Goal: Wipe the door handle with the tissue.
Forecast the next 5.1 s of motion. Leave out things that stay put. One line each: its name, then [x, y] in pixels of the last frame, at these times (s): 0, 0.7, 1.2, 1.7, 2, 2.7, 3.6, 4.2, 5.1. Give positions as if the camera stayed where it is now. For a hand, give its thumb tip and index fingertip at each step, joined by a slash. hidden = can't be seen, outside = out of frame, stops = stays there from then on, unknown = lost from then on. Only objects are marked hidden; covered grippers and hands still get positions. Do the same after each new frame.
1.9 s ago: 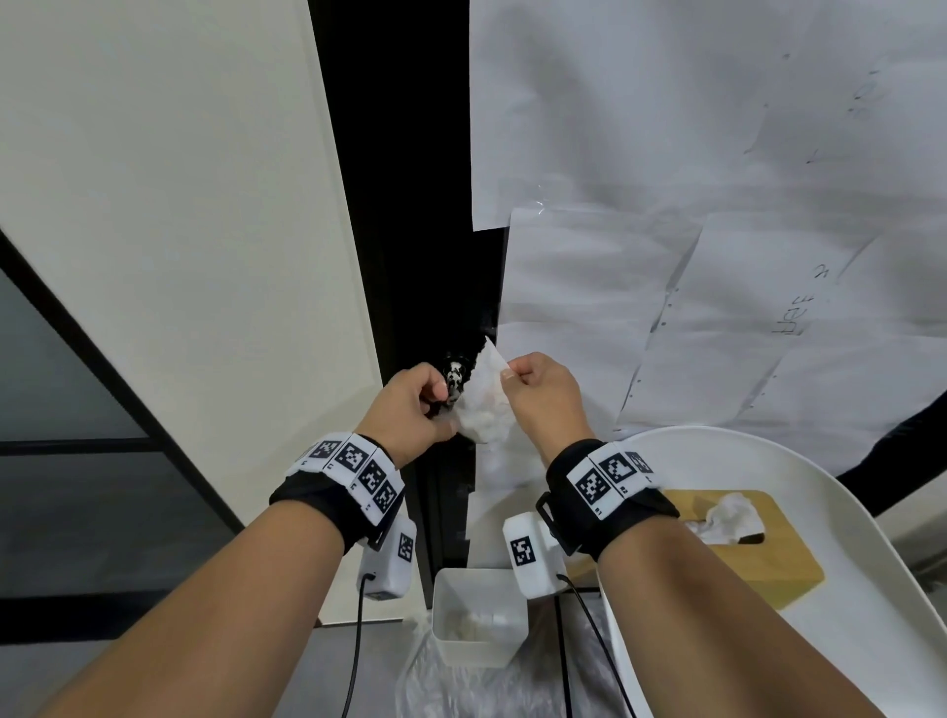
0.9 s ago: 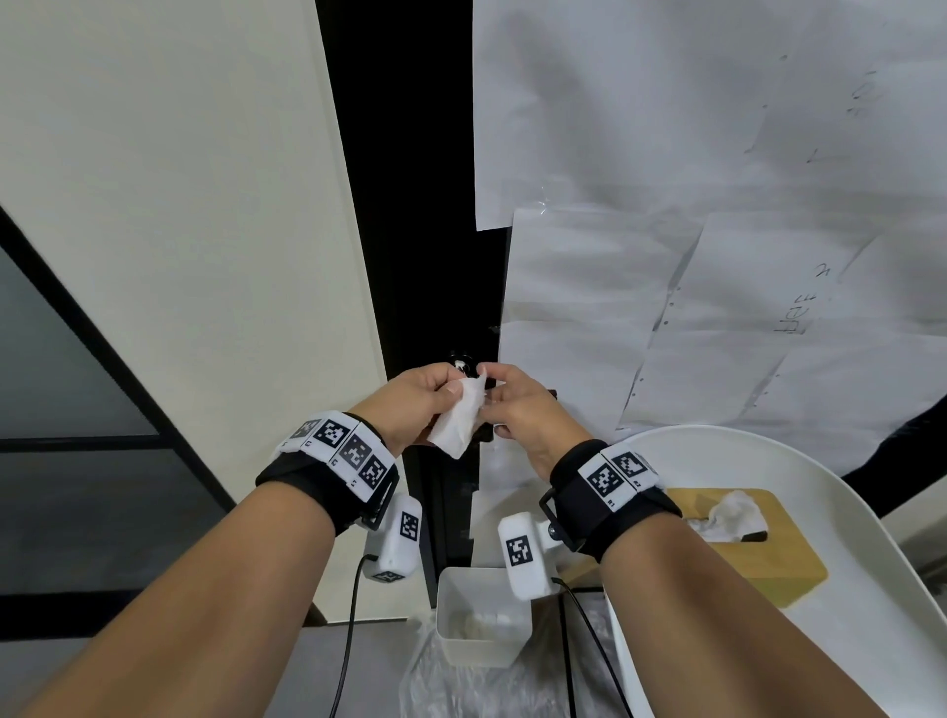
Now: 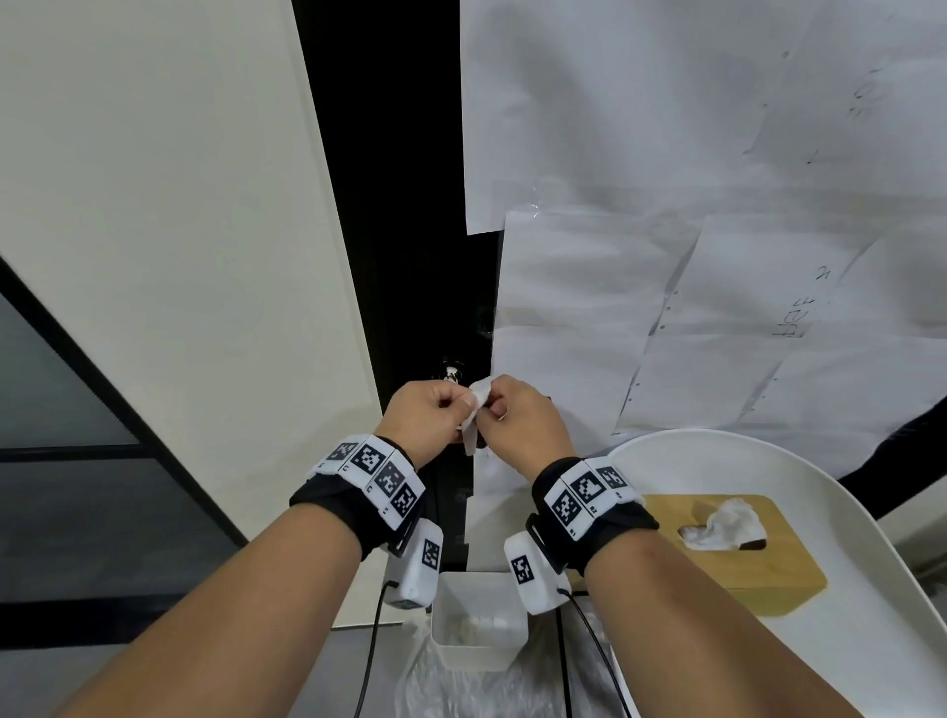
white tissue: [475, 409] [474, 403] [458, 390] [449, 389] [466, 390] [459, 399] [451, 385] [458, 418] [467, 396]
left hand: [472, 395]/[480, 406] [468, 398]/[457, 389] [445, 385]/[446, 379] [440, 380]/[437, 395] [454, 394]/[462, 389] [462, 386]/[440, 384] [437, 385]/[434, 383] [459, 416]/[435, 390] [437, 413]/[466, 389]
right hand: [482, 411]/[486, 412] [526, 404]/[506, 391] [532, 416]/[505, 398] stops

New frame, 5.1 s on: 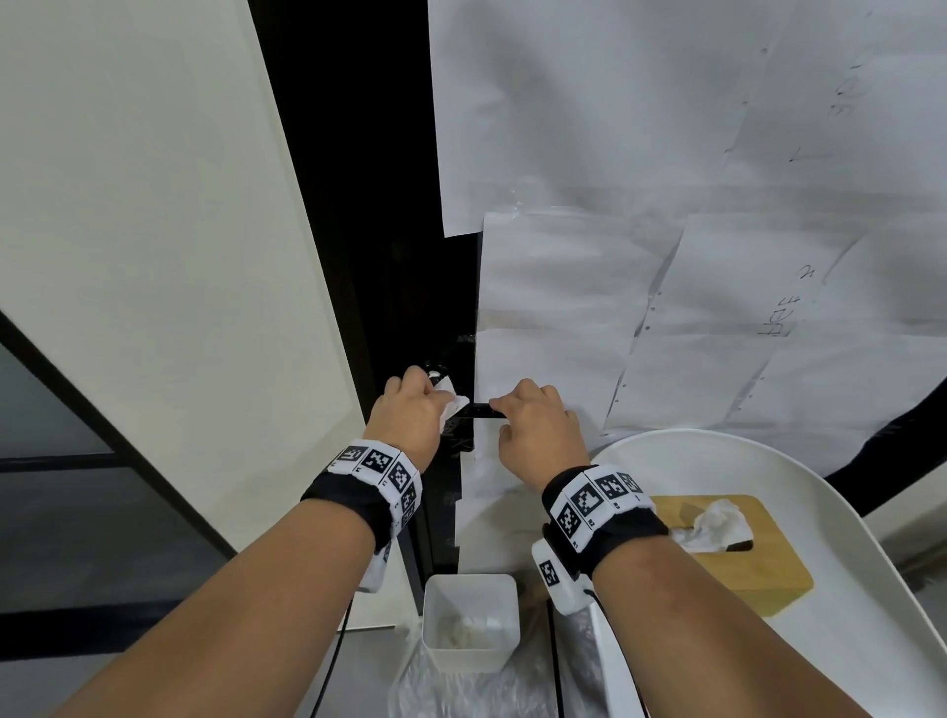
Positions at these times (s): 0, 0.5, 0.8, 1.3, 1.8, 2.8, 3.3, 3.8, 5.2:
white tissue: [450, 401] [427, 390] [445, 379] [438, 378] [421, 389] [441, 397] [419, 402] [433, 408] [457, 403]
left hand: [420, 418]/[449, 394] [412, 388]/[418, 380] [427, 393]/[442, 375] [411, 394]/[425, 385] [416, 396]/[419, 417] [419, 387]/[430, 388] [414, 401]/[412, 402] [437, 418]/[426, 412] [449, 421]/[452, 403]

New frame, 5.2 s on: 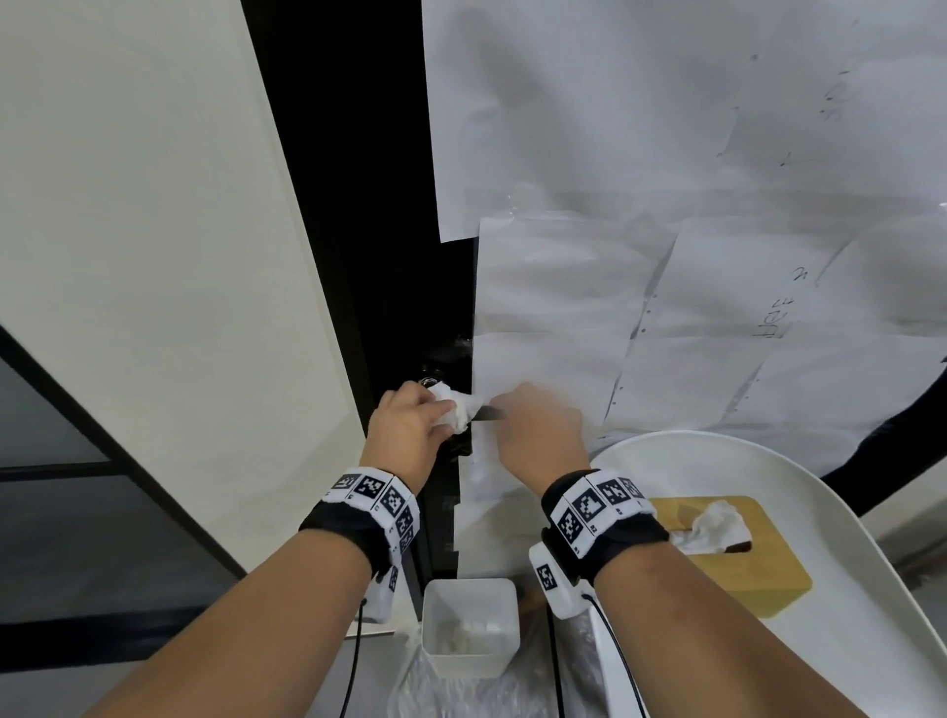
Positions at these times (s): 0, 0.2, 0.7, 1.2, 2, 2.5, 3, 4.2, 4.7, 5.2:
white tissue: [454, 407] [455, 404] [428, 386] [430, 381] [440, 395] [436, 445] [439, 436] [428, 414] [417, 418] [436, 399]
left hand: [447, 426]/[450, 407] [448, 410]/[449, 410] [409, 393]/[418, 389] [427, 383]/[428, 390] [423, 396]/[440, 387] [429, 433]/[434, 435] [401, 432]/[408, 435] [430, 403]/[426, 426] [408, 411]/[409, 414] [427, 401]/[430, 390]
right hand: [509, 424]/[490, 403] [512, 423]/[490, 404] [510, 423]/[491, 407] [510, 424]/[491, 407] [507, 422]/[490, 405] [460, 430]/[455, 420] [484, 436]/[479, 444] [507, 431]/[490, 405] [509, 437]/[492, 408] [510, 440]/[491, 411]

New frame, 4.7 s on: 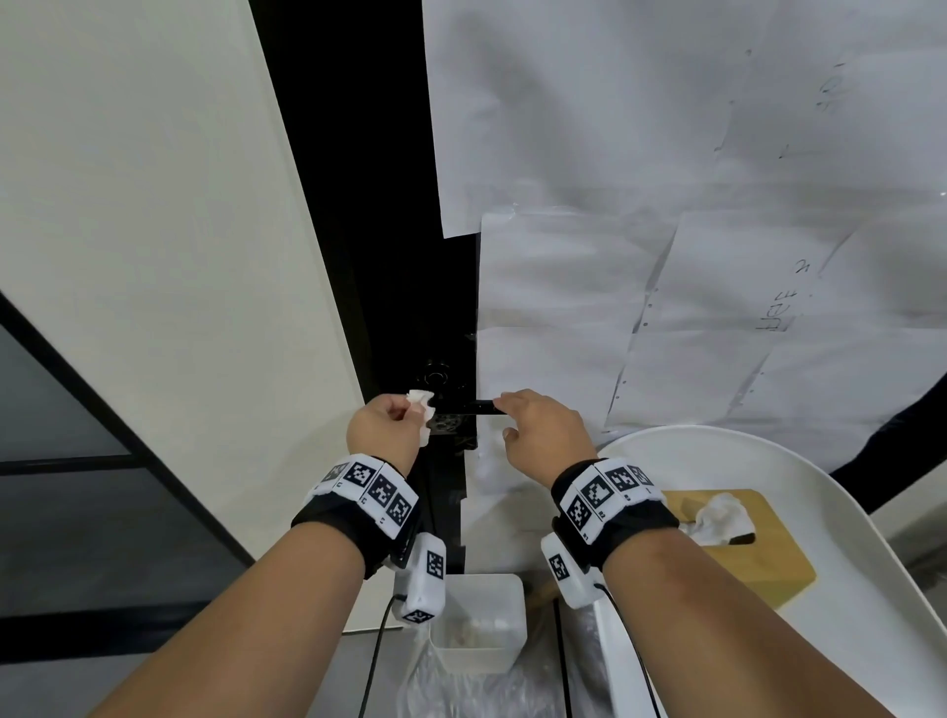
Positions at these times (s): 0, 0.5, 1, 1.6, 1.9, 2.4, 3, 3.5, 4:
white tissue: [422, 410] [441, 391] [454, 403] [473, 405] [460, 405] [447, 412] [461, 407] [522, 397] [524, 404]
left hand: [413, 403]/[414, 406] [432, 394]/[435, 383] [446, 400]/[456, 398] [457, 403]/[465, 376] [442, 399]/[447, 370] [431, 402]/[434, 383] stops
right hand: [512, 428]/[495, 401] [513, 431]/[494, 404] [511, 427]/[493, 403] [519, 399]/[500, 378] [488, 424]/[465, 403] [478, 424]/[455, 393] [499, 414]/[470, 399] [548, 421]/[530, 408] [524, 418]/[515, 415]

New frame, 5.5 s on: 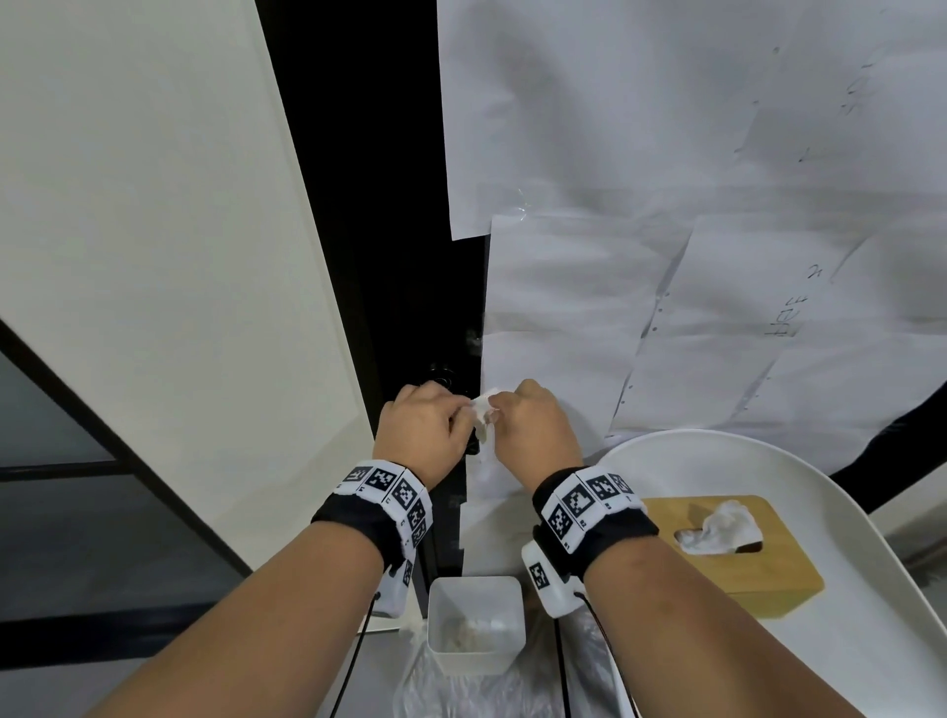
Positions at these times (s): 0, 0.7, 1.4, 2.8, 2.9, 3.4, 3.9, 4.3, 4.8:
white tissue: [484, 413] [473, 416] [484, 410] [472, 411] [474, 412] [467, 411] [471, 407] [449, 398] [451, 406]
left hand: [468, 407]/[472, 407] [437, 431]/[453, 410] [475, 416]/[470, 417] [459, 424]/[458, 412] [460, 423]/[458, 413] [448, 431]/[449, 425] [447, 428]/[454, 425] [432, 406]/[450, 418] [436, 401]/[441, 394]
right hand: [504, 415]/[498, 416] [533, 414]/[530, 424] [541, 397]/[544, 400] [521, 432]/[494, 407] [532, 427]/[506, 408] stops

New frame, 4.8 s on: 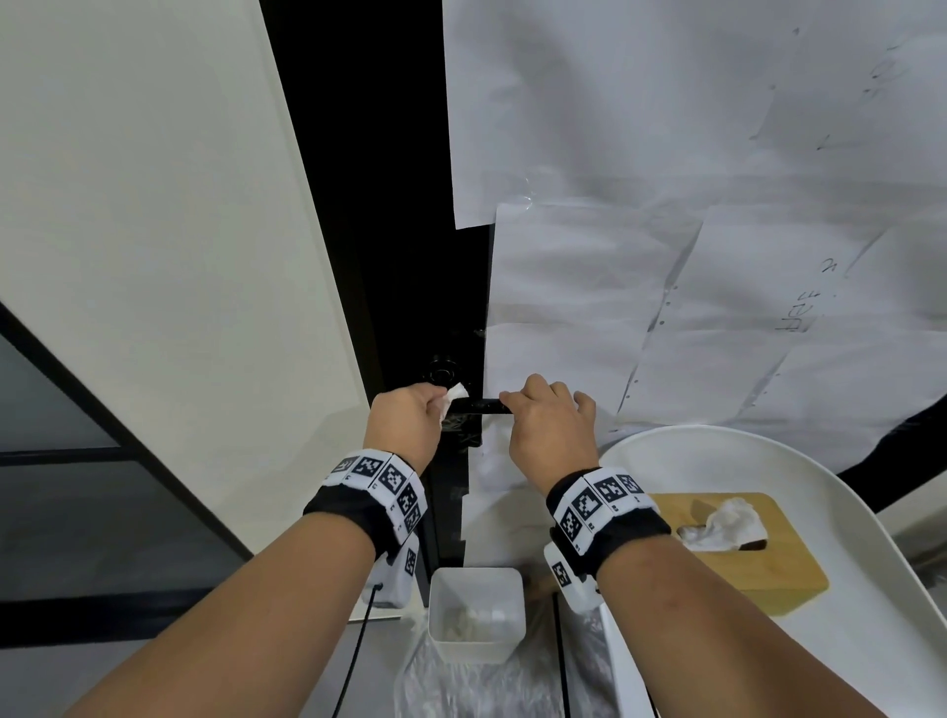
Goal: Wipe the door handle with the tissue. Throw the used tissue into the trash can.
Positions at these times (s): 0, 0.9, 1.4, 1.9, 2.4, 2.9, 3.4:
white tissue: [453, 398] [493, 406] [493, 409] [491, 494] [468, 590] [466, 638] [469, 616]
left hand: [437, 392]/[443, 385] [484, 406]/[487, 402] [478, 414]/[482, 408] [486, 498]/[477, 494] [453, 595]/[459, 586] [449, 648]/[461, 632] [447, 650]/[459, 619]
right hand: [531, 424]/[504, 402] [510, 411]/[504, 393] [521, 419]/[514, 413] [515, 492]/[503, 482] [494, 603]/[479, 598] [486, 645]/[467, 632] [487, 650]/[478, 627]

